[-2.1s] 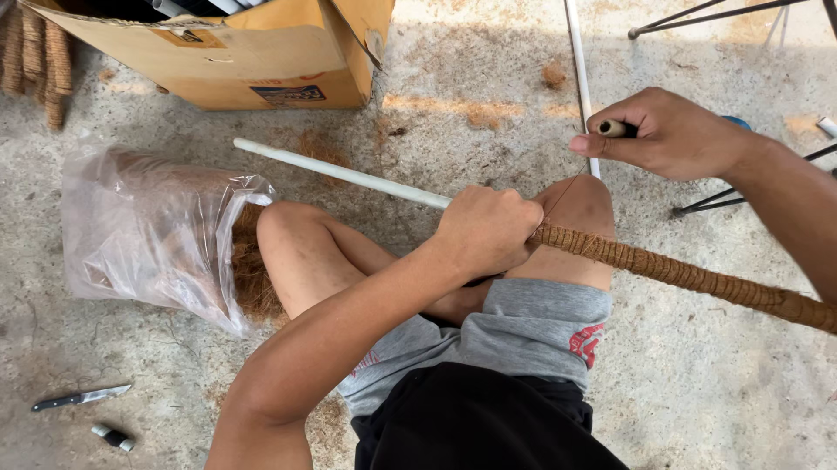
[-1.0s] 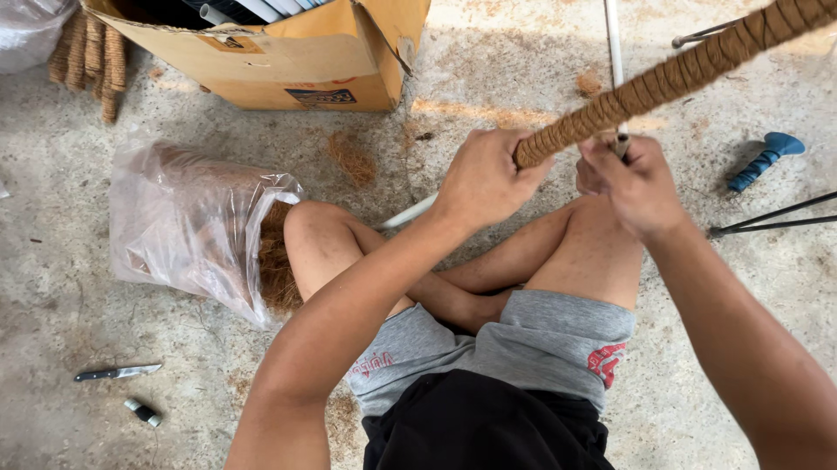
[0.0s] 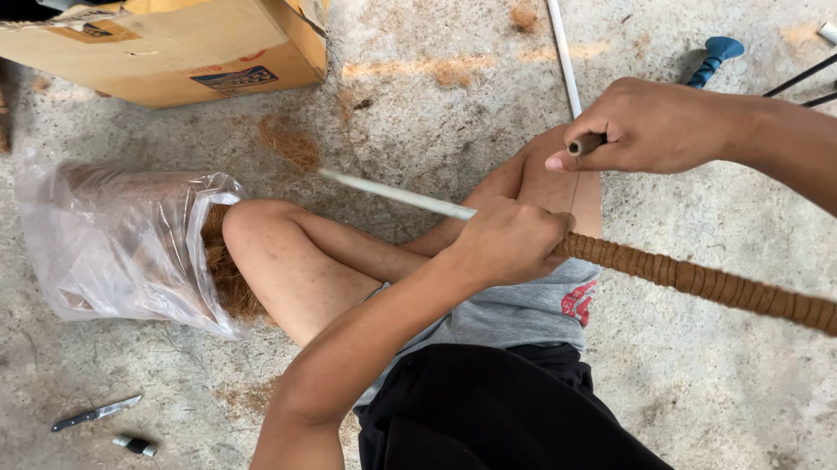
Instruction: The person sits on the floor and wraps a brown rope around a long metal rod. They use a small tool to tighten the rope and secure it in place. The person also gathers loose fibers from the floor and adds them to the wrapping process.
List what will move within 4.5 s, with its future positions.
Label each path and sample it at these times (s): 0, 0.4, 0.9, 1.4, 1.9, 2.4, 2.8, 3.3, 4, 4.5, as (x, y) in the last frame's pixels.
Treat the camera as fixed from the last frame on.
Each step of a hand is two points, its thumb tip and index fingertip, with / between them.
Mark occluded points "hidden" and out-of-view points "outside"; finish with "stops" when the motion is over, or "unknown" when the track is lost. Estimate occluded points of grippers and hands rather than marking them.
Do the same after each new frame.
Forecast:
pipe wrapped in brown coir fiber: (573, 244) (534, 150) (502, 100) (502, 91) (529, 70) (544, 66) (558, 60) (537, 69) (507, 82) (499, 87)
spool of black thread: (587, 144) (592, 85) (548, 64) (551, 114) (535, 113) (517, 110) (523, 108) (494, 106) (469, 132) (436, 143)
left hand: (557, 251)/(553, 238) (564, 164)/(553, 159) (506, 131)/(506, 131) (525, 101)/(496, 34) (506, 84)/(520, 67) (541, 114)/(514, 67) (543, 118)/(529, 88) (508, 107)/(487, 93) (490, 124)/(472, 126) (460, 131)/(440, 144)
right hand: (556, 172)/(626, 161) (552, 102)/(565, 131) (514, 71)/(526, 96) (527, 101)/(522, 132) (526, 121)/(523, 132) (529, 86)/(561, 90) (528, 75)/(552, 91) (523, 50)/(532, 80) (503, 43)/(524, 72) (497, 41)/(514, 69)

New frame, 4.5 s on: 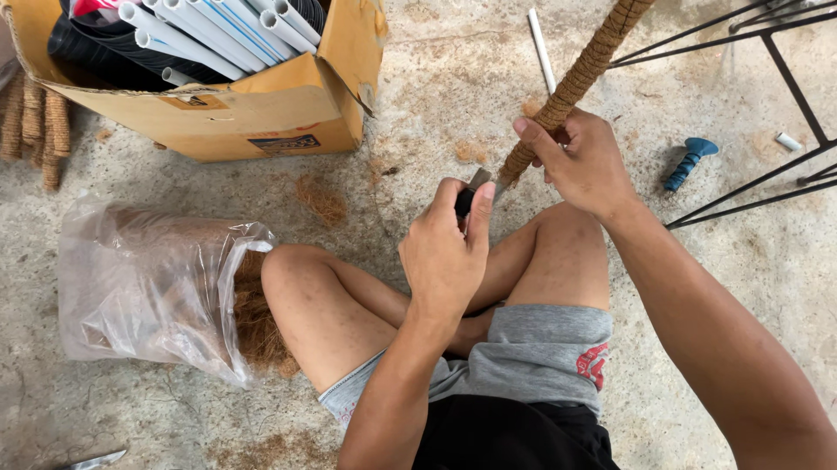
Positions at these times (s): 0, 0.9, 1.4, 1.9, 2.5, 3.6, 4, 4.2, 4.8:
pipe wrapped in brown coir fiber: (518, 159) (537, 121) (515, 155) (512, 153) (512, 159) (510, 155) (513, 159) (510, 160) (503, 163)
spool of black thread: (467, 198) (538, 150) (433, 198) (467, 189) (477, 182) (468, 191) (480, 181) (481, 176) (467, 172)
left hand: (489, 189)/(469, 200) (574, 143)/(574, 157) (455, 171)/(460, 158) (493, 176)/(491, 169) (478, 191)/(487, 169) (493, 180)/(491, 167) (487, 189)/(491, 168) (484, 179)/(489, 159) (463, 167)/(472, 156)
right hand: (518, 125)/(530, 147) (517, 131)/(530, 135) (508, 119)/(522, 142) (502, 124)/(518, 148) (504, 129)/(519, 151) (498, 124)/(513, 147) stops

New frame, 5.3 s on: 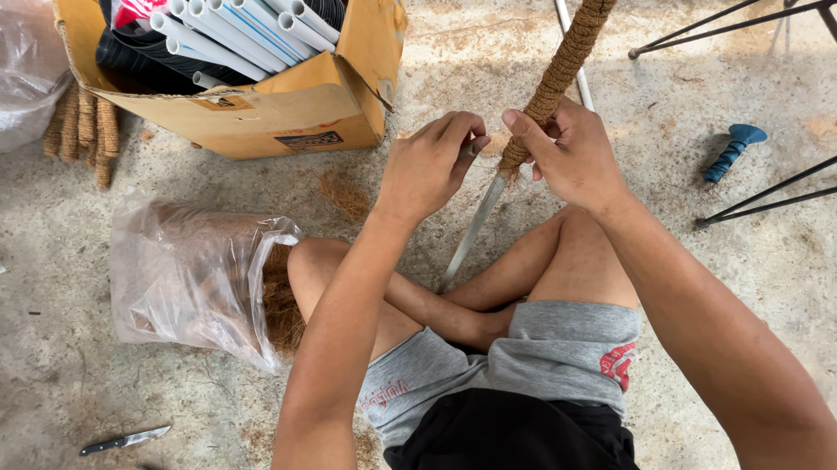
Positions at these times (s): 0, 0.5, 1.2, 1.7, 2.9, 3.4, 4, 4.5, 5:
pipe wrapped in brown coir fiber: (514, 154) (513, 152) (514, 149) (494, 164) (600, 154) (634, 194) (621, 294) (577, 159) (610, 281)
spool of black thread: (469, 149) (479, 187) (467, 169) (437, 157) (537, 228) (679, 231) (762, 173) (614, 272) (647, 187)
left hand: (479, 144)/(474, 131) (516, 188)/(485, 189) (502, 178)/(473, 173) (472, 131)/(443, 159) (565, 226)/(557, 212) (632, 217)/(618, 172) (631, 300)/(618, 296) (569, 174)/(566, 177) (591, 282)/(585, 275)
right hand: (507, 117)/(523, 136) (505, 115)/(522, 135) (504, 115)/(523, 139) (481, 131)/(499, 151) (548, 243)/(533, 216) (637, 222)/(678, 258) (718, 205)/(787, 200) (592, 247)/(622, 279) (610, 213)/(682, 214)

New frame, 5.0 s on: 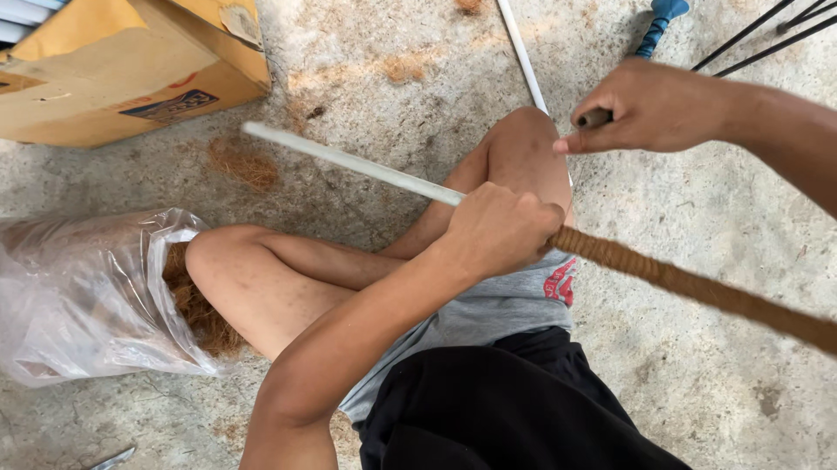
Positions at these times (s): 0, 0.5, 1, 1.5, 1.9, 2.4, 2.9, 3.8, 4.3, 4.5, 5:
pipe wrapped in brown coir fiber: (568, 239) (509, 143) (513, 92) (534, 61) (541, 61) (538, 57) (505, 92) (546, 71) (559, 92) (538, 99) (516, 105)
spool of black thread: (595, 119) (575, 125) (550, 120) (537, 74) (506, 107) (500, 90) (466, 84) (505, 89) (600, 45) (620, 41) (636, 18)
left hand: (546, 236)/(538, 229) (534, 136)/(533, 165) (497, 64)/(505, 34) (508, 77)/(514, 62) (538, 108)/(516, 63) (523, 95)/(503, 81) (487, 97)/(489, 83) (523, 114)/(467, 120) (577, 76)/(553, 79) (633, 61)/(574, 73) outside/(589, 36)
right hand: (557, 155)/(634, 145) (548, 129)/(541, 136) (522, 118)/(526, 134) (543, 89)/(539, 121) (533, 84)/(552, 103) (546, 10)/(544, 58) (504, 63)/(507, 81) (517, 66)/(520, 87) (534, 77)/(522, 75) (523, 82)/(515, 84) (515, 92)/(510, 104)

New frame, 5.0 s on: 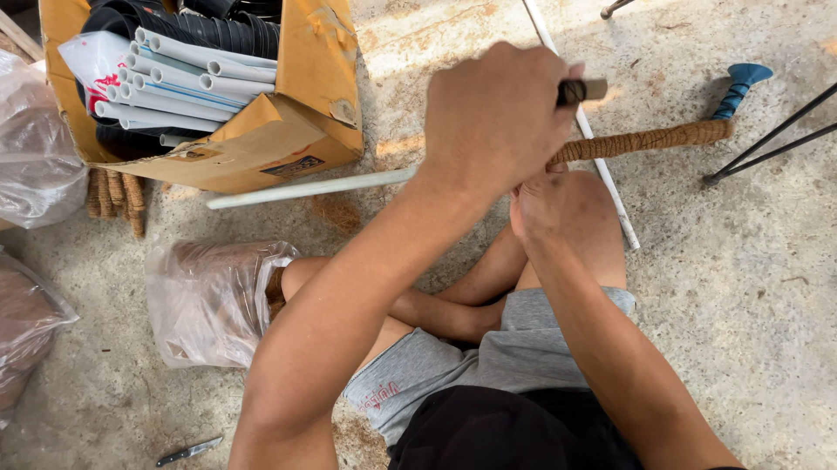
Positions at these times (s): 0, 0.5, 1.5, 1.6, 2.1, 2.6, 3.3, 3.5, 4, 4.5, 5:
pipe wrapped in brown coir fiber: (523, 159) (508, 183) (376, 58) (344, 40) (267, 88) (290, 155) (316, 162) (314, 165) (311, 175) (326, 200) (363, 191)
spool of black thread: (573, 91) (361, 43) (372, 197) (374, 192) (407, 191) (493, 184) (536, 195) (547, 202) (483, 357) (534, 386) (641, 468)
left hand: (578, 79)/(540, 107) (383, 29)/(360, 54) (385, 200)/(387, 192) (388, 202)/(379, 183) (404, 211)/(374, 166) (291, 124)/(312, 161) (321, 128)/(335, 172) (320, 129)/(336, 173) (315, 144)/(329, 190) (340, 183)/(348, 224) (383, 178)/(388, 216)
right hand: (530, 150)/(527, 159) (529, 165)/(533, 172) (416, 77)/(450, 20) (402, 146)/(396, 100) (411, 178)/(398, 181) (465, 183)/(465, 190) (490, 190)/(532, 223) (501, 198)/(545, 231) (449, 341)/(487, 348) (492, 372)/(529, 377) (587, 451)/(620, 451)

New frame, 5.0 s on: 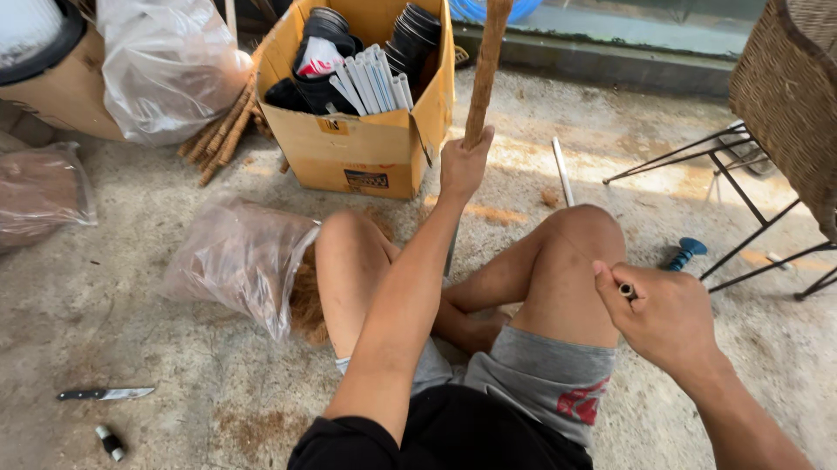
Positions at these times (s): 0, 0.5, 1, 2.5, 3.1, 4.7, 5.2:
pipe wrapped in brown coir fiber: (469, 146) (507, 48) (478, 119) (487, 175) stops
spool of black thread: (628, 291) (810, 195) (567, 118) (534, 131) (528, 138) hidden hidden
loose clump of coir fiber: (382, 222) (382, 222) (382, 222) (382, 222) (382, 169) (411, 147) (386, 147)
left hand: (494, 131)/(479, 166) (543, 17)/(513, 71) (500, 104)/(497, 127) (465, 167)/(474, 181) (394, 183)/(363, 191) (408, 157)/(403, 141) (351, 224)/(323, 221)
right hand: (596, 271)/(614, 292) (762, 156)/(737, 217) (547, 109)/(564, 125) (515, 130)/(522, 143) (510, 138)/(516, 152) unknown

